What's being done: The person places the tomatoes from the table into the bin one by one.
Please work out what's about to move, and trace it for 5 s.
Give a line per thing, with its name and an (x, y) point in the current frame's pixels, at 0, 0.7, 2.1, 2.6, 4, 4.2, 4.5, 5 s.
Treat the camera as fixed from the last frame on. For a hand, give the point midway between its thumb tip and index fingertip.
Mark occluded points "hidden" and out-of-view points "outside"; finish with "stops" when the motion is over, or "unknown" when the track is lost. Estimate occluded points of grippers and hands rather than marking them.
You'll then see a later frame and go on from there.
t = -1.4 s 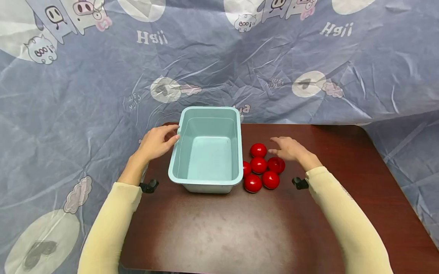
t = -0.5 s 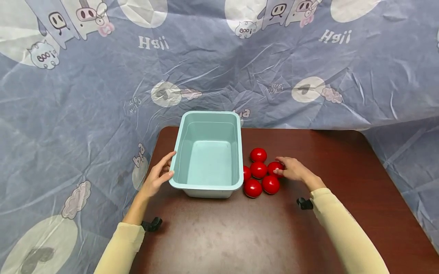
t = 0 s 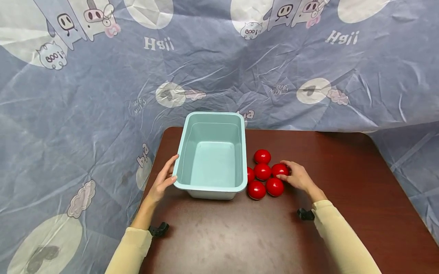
red tomato: (279, 172) (280, 171) (264, 156) (251, 155) (227, 167) stops
right hand: (285, 169) (285, 167) (269, 153) (256, 154) (240, 157) (247, 158) (261, 162) (283, 175)

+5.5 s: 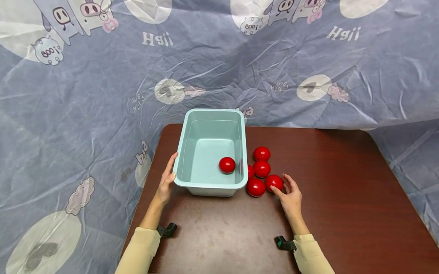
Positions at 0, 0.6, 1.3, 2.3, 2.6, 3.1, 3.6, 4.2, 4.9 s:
red tomato: (274, 184) (273, 183) (276, 180) (272, 168) (265, 163) (252, 154) (239, 146) (208, 150) (208, 150)
right hand: (283, 181) (279, 183) (283, 180) (278, 167) (271, 161) (258, 152) (245, 144) (244, 139) (257, 147)

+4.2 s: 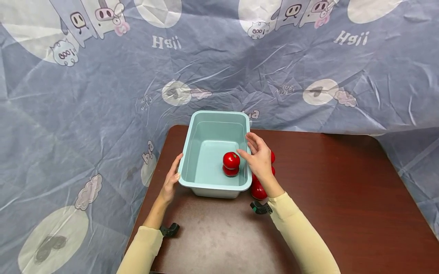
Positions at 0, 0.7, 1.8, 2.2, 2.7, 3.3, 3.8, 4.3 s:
red tomato: (258, 192) (258, 192) (258, 192) (258, 192) (260, 190) (261, 186) (263, 177) (263, 163)
right hand: (248, 141) (261, 149) (266, 178) (267, 185) (264, 189) (265, 185) (267, 175) (267, 160)

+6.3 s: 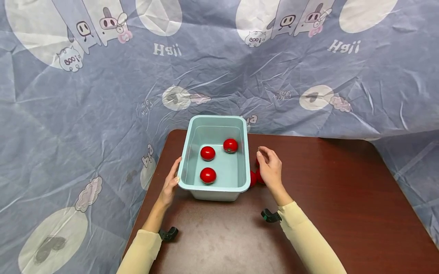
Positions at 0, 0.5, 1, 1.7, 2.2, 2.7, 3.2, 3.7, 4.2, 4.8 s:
red tomato: (259, 177) (259, 177) (264, 176) (265, 176) (267, 171) (265, 162) (261, 152) (250, 149) (245, 149) (224, 185)
right hand: (264, 150) (273, 168) (271, 174) (272, 177) (274, 172) (273, 162) (269, 152) (258, 150) (252, 149) (249, 150)

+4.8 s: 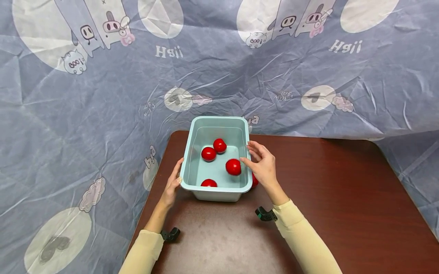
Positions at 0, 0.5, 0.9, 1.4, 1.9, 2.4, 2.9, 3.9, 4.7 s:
red tomato: (254, 180) (254, 180) (254, 180) (255, 178) (257, 175) (258, 167) (260, 162) (255, 153) (243, 147)
right hand: (250, 150) (260, 158) (261, 173) (258, 178) (260, 175) (263, 166) (265, 161) (262, 152) (250, 146)

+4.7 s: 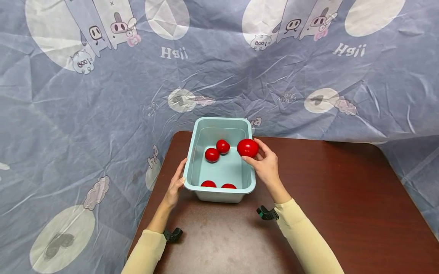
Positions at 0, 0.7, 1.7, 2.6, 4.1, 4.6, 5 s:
red tomato: (248, 148) (236, 175) stops
red tomato: (270, 163) (270, 163) (270, 163) (269, 163) (265, 150) (263, 144) (257, 142)
right hand: (253, 147) (253, 147) (281, 158) (278, 163) (274, 151) (271, 145) (265, 143)

